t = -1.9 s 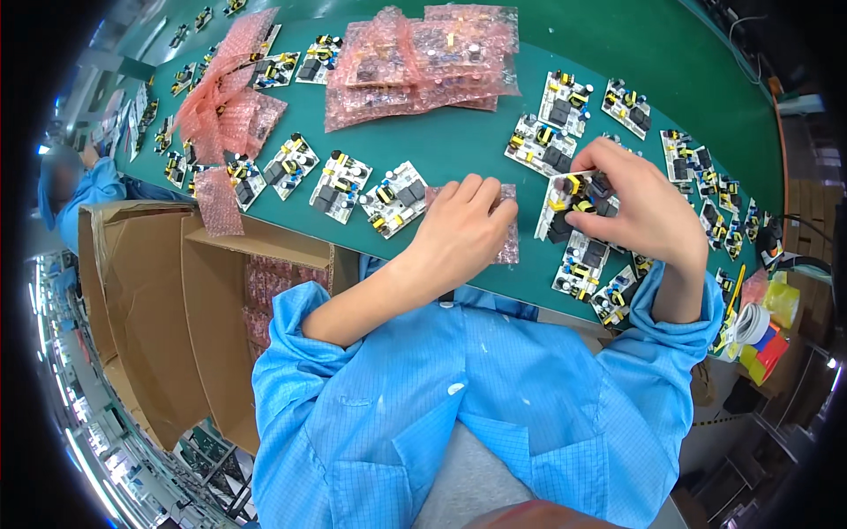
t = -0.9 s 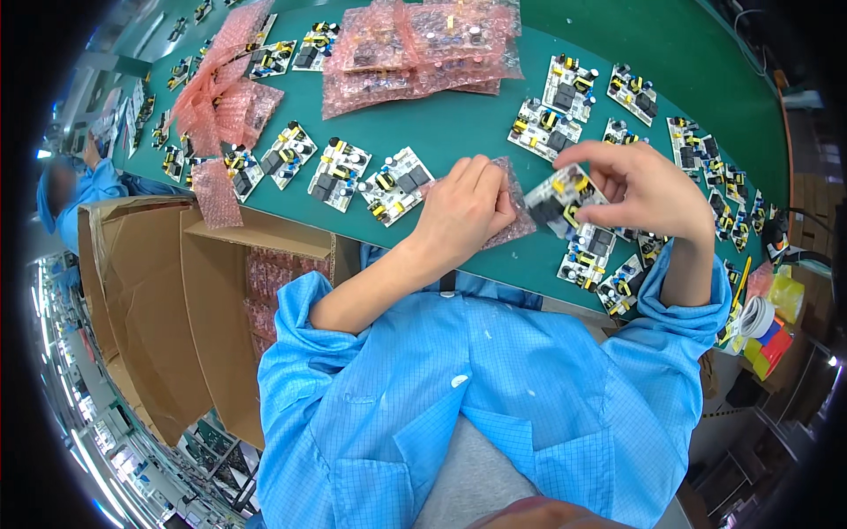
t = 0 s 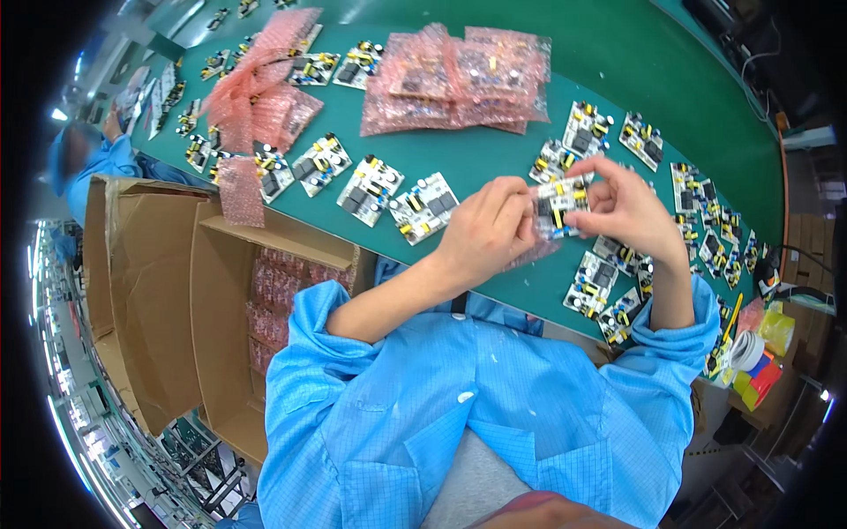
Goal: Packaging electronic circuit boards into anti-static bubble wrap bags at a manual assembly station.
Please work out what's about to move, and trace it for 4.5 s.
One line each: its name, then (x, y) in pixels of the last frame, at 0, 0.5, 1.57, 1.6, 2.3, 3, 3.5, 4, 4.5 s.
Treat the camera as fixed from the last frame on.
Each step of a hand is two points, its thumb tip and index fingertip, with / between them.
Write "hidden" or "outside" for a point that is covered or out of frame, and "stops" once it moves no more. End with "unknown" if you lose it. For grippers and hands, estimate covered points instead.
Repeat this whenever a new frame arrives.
pink bubble wrap bag: (519, 233) (520, 215) (533, 159) (532, 161) (543, 179) (534, 191) (526, 198) (535, 201) (541, 181)
white circuit board with yellow and black components: (561, 208) (556, 201) (582, 170) (580, 169) (584, 176) (567, 191) (568, 199) (573, 207) (568, 184)
left hand: (523, 218)/(523, 210) (519, 216)/(519, 206) (536, 162)/(537, 151) (535, 163)/(536, 153) (536, 180)/(542, 173) (536, 189)/(540, 181) (534, 184)/(535, 178) (541, 194)/(544, 190) (541, 194)/(544, 188)
right hand: (571, 222)/(568, 180) (567, 231)/(556, 175) (585, 195)/(591, 137) (584, 198)/(591, 139) (597, 194)/(594, 141) (576, 222)/(575, 157) (578, 229)/(578, 161) (580, 243)/(584, 172) (574, 216)/(584, 146)

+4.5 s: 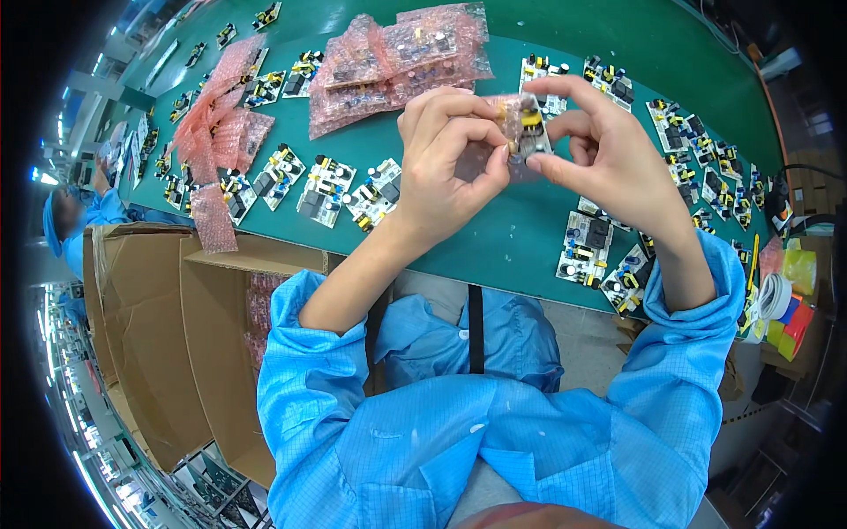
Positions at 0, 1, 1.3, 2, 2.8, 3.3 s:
pink bubble wrap bag: (492, 138) (502, 154) (496, 123) (498, 124) (497, 114) (475, 72)
white circuit board with yellow and black components: (521, 132) (510, 154) (501, 125) (503, 124) (497, 116) (476, 75)
left hand: (498, 153)/(495, 143) (511, 171)/(508, 165) (456, 143)/(407, 81) (490, 136)/(458, 107) (477, 138)/(469, 79) (425, 71)/(448, 58)
right hand: (538, 167)/(529, 87) (517, 185)/(503, 115) (539, 156)/(526, 89) (576, 118)/(557, 67) (735, 380)/(735, 366) (751, 372)/(752, 360)

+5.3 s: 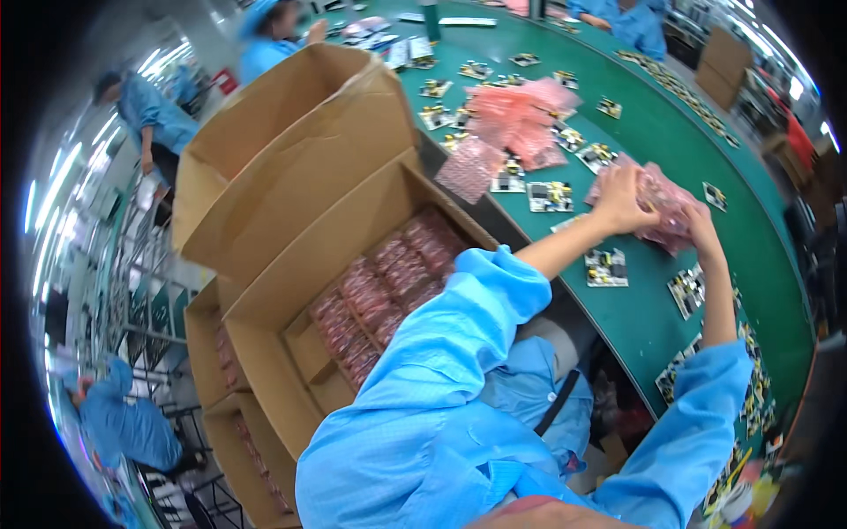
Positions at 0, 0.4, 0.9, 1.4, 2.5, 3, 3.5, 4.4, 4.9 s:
stack of circuit boards in pink bubble bags: (658, 205) (652, 207) (637, 204) (645, 215) (665, 329) (668, 330) (671, 324) (659, 334) (655, 336)
circuit board in a pink bubble bag: hidden hidden (685, 202) (685, 202) (685, 202) (673, 199) (679, 196) (691, 300) (690, 298)
left hand: (654, 218)/(638, 172) (633, 221)/(635, 178) (624, 225)/(621, 180) (645, 235)/(641, 192) (632, 358)/(683, 313) (637, 361)/(675, 327) (637, 360)/(678, 314) (630, 364)/(671, 299) (625, 371)/(661, 297)
right hand: (681, 197)/(670, 192) (668, 202)/(661, 194) (650, 216)/(679, 191) (665, 326)/(671, 280) (686, 275)/(682, 279) (670, 194)/(674, 204) (681, 208)/(700, 197) (692, 318)/(694, 321) (687, 304)/(697, 314)

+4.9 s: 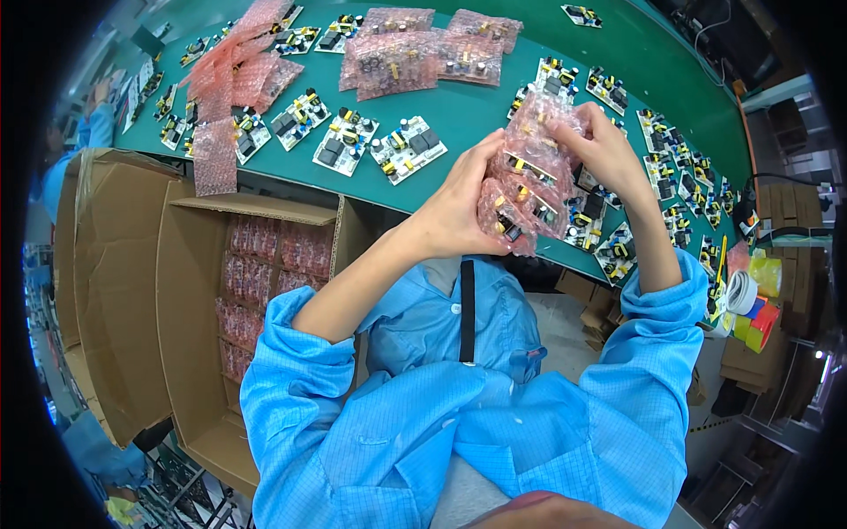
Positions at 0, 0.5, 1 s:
circuit board in a pink bubble bag: (548, 122) (563, 154) (561, 180)
left hand: (513, 250)/(506, 140) (516, 252)/(512, 146) (475, 210)/(471, 132)
right hand: (552, 126)/(573, 130) (561, 185)/(568, 116) (563, 223)/(537, 144)

